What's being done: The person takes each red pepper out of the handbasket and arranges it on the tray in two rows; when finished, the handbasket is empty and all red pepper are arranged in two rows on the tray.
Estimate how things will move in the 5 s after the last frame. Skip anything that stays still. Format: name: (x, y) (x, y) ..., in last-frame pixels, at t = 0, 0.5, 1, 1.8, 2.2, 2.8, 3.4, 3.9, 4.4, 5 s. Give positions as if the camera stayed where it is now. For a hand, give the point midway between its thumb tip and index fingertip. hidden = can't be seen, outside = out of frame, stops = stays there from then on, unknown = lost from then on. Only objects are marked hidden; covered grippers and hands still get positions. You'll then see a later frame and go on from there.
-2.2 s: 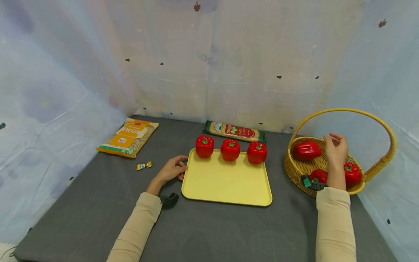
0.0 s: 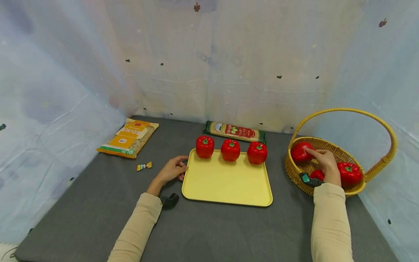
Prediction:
red bell pepper: (302, 153) (305, 154) (311, 146) (297, 140) (270, 140) (233, 147) (210, 158) (205, 163) stops
right hand: (307, 152) (312, 148) (318, 142) (303, 138) (273, 138) (233, 145) (209, 156) (204, 161) stops

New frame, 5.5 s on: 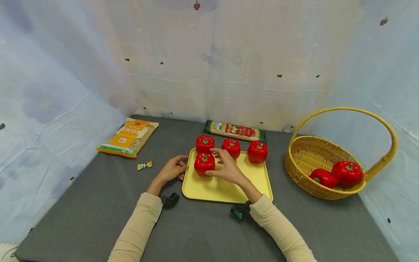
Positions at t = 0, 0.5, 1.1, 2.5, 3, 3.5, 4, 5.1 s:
right hand: (205, 161) (206, 162) (203, 163) (228, 152) (271, 138) (305, 135) (343, 135) (350, 146)

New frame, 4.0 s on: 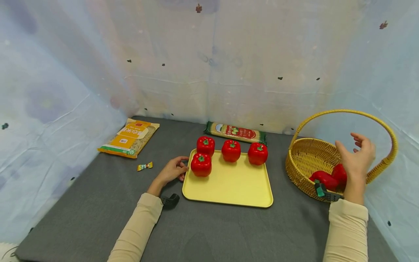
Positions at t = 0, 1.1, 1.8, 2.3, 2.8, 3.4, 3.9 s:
red bell pepper: (341, 175) (341, 175) (346, 177) (344, 174) (341, 173) (338, 166) (331, 151)
right hand: (344, 137) (351, 148) (343, 159) (343, 164) (340, 164) (342, 160) (334, 144)

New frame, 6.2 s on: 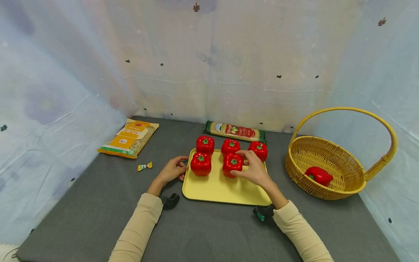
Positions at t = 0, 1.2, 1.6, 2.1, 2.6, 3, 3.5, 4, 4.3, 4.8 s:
right hand: (231, 163) (229, 162) (234, 160) (260, 150) (293, 143) (307, 147) (314, 154) (315, 161) (314, 166) (314, 170)

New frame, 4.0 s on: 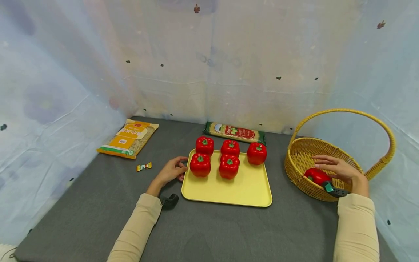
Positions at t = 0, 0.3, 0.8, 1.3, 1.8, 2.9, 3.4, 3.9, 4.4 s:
red bell pepper: (318, 177) (318, 177) (316, 176) (316, 173) (316, 160) (285, 154) (269, 164) (263, 168) (259, 170)
right hand: (314, 162) (313, 167) (313, 171) (315, 165) (317, 153) (287, 152) (269, 162) (263, 166) (260, 168)

